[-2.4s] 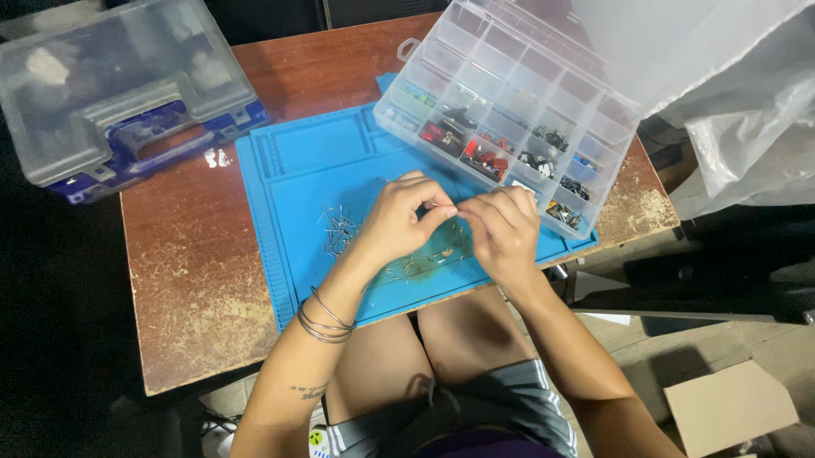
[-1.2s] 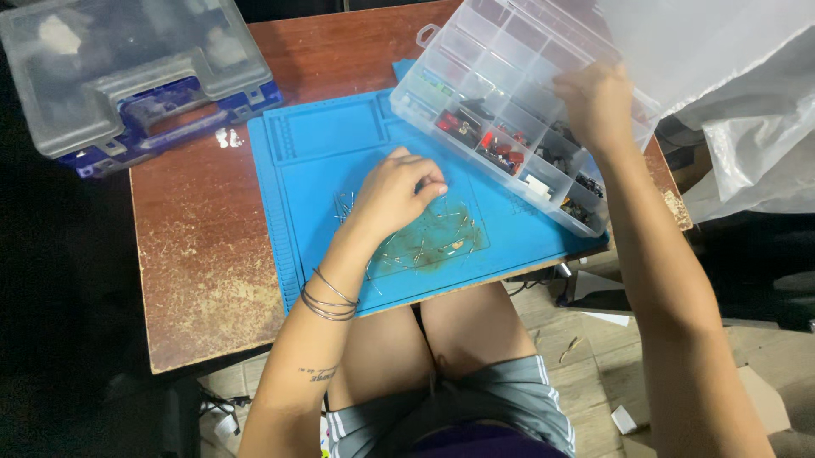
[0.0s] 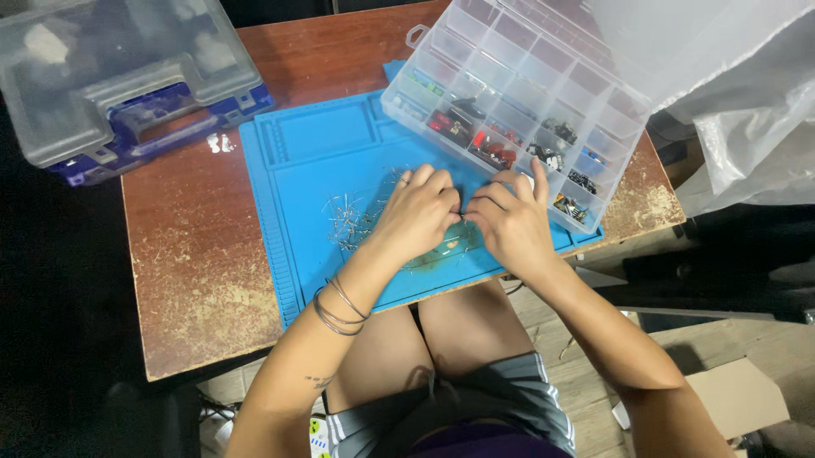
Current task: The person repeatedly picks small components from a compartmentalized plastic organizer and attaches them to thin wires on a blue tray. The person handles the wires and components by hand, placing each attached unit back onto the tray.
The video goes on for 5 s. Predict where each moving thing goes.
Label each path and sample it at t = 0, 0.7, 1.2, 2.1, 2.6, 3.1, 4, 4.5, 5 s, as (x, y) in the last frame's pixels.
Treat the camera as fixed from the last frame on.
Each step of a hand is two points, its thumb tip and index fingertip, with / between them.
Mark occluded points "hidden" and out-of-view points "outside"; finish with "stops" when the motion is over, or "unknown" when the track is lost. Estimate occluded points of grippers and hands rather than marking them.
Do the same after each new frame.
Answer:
thin metal wire lead: (461, 216) (502, 196) (477, 208) (476, 199) (478, 210) (479, 203) (475, 228) (474, 224) (472, 216)
left hand: (457, 217)/(450, 212) (474, 209)/(468, 208) (477, 217)/(472, 216) (471, 210)/(469, 207) (473, 215)/(469, 214) (479, 210)/(477, 204) (480, 234)/(469, 230) (476, 230)/(463, 228) (469, 220)/(461, 220)
right hand: (461, 211)/(473, 208) (506, 192)/(515, 186) (485, 199)/(485, 200) (495, 197)/(485, 188) (488, 207)/(483, 202) (479, 198)/(486, 187) (476, 228)/(476, 226) (496, 217)/(491, 228) (575, 191)/(509, 174)

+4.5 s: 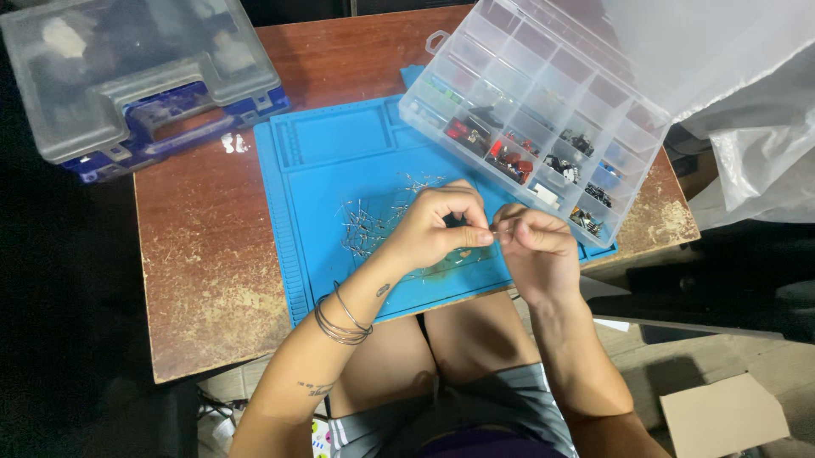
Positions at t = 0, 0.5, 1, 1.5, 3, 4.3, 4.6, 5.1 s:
thin metal wire lead: (494, 232) (493, 224) (493, 228) (498, 223) (586, 76) hidden hidden hidden
left hand: (496, 238)/(483, 236) (490, 228)/(481, 227) (491, 231)/(483, 237) (493, 229)/(493, 232) (432, 166)/(427, 174) (431, 179)/(425, 173) (419, 186)/(412, 180) (440, 192)/(433, 190)
right hand: (516, 226)/(511, 236) (600, 203)/(533, 184) (505, 226)/(507, 212) (507, 222)/(507, 219) (584, 76)/(592, 69) (469, 163)/(467, 164) (437, 209)/(446, 199) (439, 191)/(442, 188)

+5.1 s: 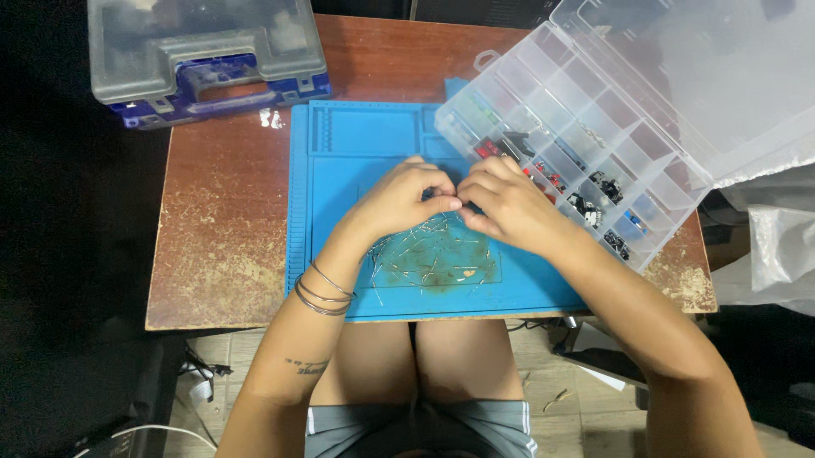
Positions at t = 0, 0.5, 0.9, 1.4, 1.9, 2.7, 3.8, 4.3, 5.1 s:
thin metal wire lead: hidden hidden (454, 215) (462, 201) (467, 192) (632, 133) hidden hidden hidden
left hand: (459, 207)/(452, 203) (453, 191)/(445, 188) (451, 222)/(442, 217) (459, 206)/(456, 200) (467, 199)/(461, 194) (444, 184)/(440, 181) (430, 188)/(437, 184) (429, 192)/(429, 192) (458, 190)/(457, 188)
right hand: (458, 206)/(462, 203) (464, 194)/(464, 191) (463, 205)/(465, 197) (461, 198)/(467, 194) (474, 192)/(471, 189) (643, 130)/(640, 137) (505, 181)/(505, 171) (473, 200)/(469, 198) (462, 202)/(471, 179)

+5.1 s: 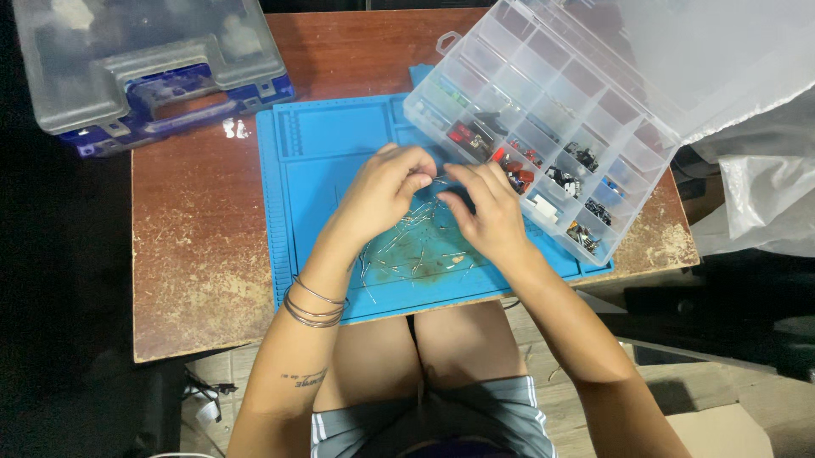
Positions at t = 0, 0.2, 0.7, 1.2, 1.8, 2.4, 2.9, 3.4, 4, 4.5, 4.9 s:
thin metal wire lead: (438, 179) (443, 180) (446, 183) (449, 192) (610, 110) hidden hidden hidden hidden hidden hidden
thin metal wire lead: hidden hidden hidden hidden hidden (436, 161) (446, 175) (465, 172) (587, 104) hidden hidden
thin metal wire lead: hidden hidden hidden hidden hidden hidden hidden hidden hidden (434, 167) (451, 182)
left hand: (434, 178)/(432, 176) (429, 179)/(434, 179) (441, 187)/(444, 181) (444, 191)/(436, 191) (432, 173)/(431, 174) (432, 159)/(425, 135) (442, 179)/(440, 169) (432, 174)/(429, 172) (403, 188)/(401, 181) (435, 167)/(425, 155) (448, 181)/(435, 166)
right hand: (439, 189)/(445, 165) (452, 182)/(452, 173) (450, 182)/(447, 179) (456, 184)/(454, 186) (631, 115)/(615, 115) (539, 127)/(537, 104) (450, 177)/(449, 176) (469, 170)/(469, 176) (587, 107)/(585, 106) (542, 127)/(539, 108) (453, 176)/(457, 176)

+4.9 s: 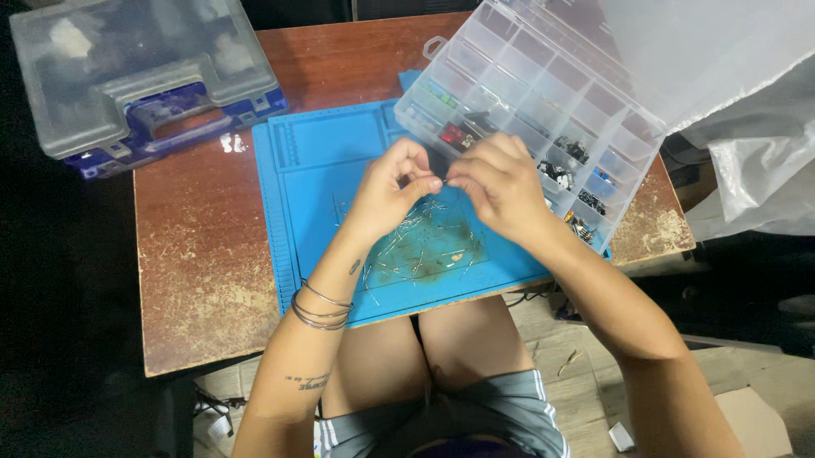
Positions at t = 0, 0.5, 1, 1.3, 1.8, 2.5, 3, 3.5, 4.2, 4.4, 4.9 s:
thin metal wire lead: (444, 182) (569, 98) hidden hidden hidden hidden hidden hidden hidden hidden hidden
thin metal wire lead: hidden hidden (444, 174) (452, 165) (556, 111) hidden hidden hidden hidden hidden hidden
thin metal wire lead: hidden hidden hidden hidden hidden (448, 181) (523, 128) (555, 100) hidden hidden hidden
thin metal wire lead: hidden hidden hidden hidden hidden hidden hidden hidden (447, 187) (461, 175) (576, 97)
left hand: (442, 181)/(429, 167) (433, 173)/(418, 156) (437, 177)/(421, 144) (431, 172)/(419, 151) (412, 194)/(406, 190) (440, 188)/(435, 169) (423, 180)/(424, 174) (400, 198)/(408, 181) (443, 189)/(431, 175) (436, 186)/(425, 176) (418, 202)/(420, 206)
right hand: (445, 175)/(450, 175) (573, 94)/(571, 94) (458, 178)/(459, 156) (460, 165)/(464, 164) (559, 114)/(562, 111) (455, 185)/(457, 167) (531, 123)/(528, 133) (556, 97)/(560, 96) (447, 183)/(455, 185) (470, 167)/(482, 173) (586, 99)/(576, 102)

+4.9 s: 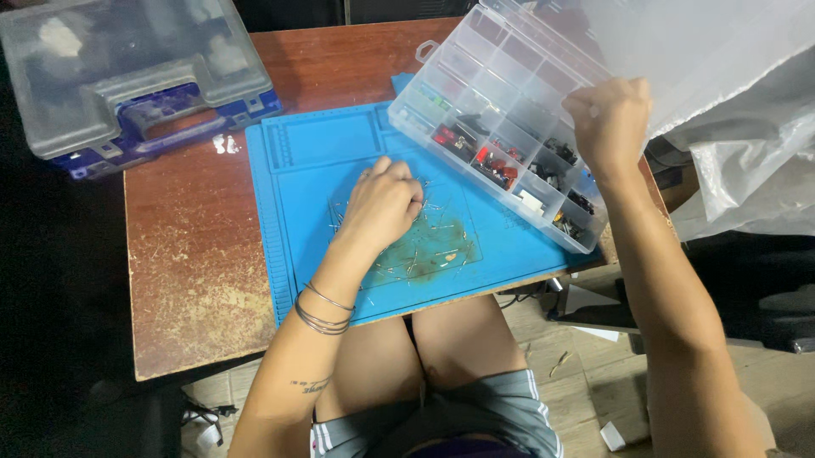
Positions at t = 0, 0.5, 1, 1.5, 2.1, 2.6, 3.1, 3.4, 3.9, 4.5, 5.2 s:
thin metal wire lead: hidden hidden (425, 177) (443, 187) (492, 163) (555, 98) (549, 103) hidden hidden hidden hidden
thin metal wire lead: hidden hidden hidden hidden hidden hidden hidden (434, 207) (446, 203) (535, 119) hidden
left hand: (412, 203)/(413, 207) (422, 188)/(419, 188) (419, 182)/(424, 174) (442, 193)/(434, 176) (427, 200)/(419, 188) (423, 208)/(417, 208) (418, 208)/(414, 209) (424, 212)/(420, 210) (435, 208)/(437, 207) (428, 183)/(431, 175) (425, 168)/(420, 151)
right hand: (574, 102)/(564, 104) (575, 105)/(557, 110) (555, 122)/(547, 94) (447, 185)/(447, 183) (505, 160)/(513, 174) (559, 95)/(555, 96) (556, 107)/(550, 102) (484, 158)/(482, 154) (448, 196)/(451, 195) (543, 117)/(535, 120) (443, 209)/(446, 169)

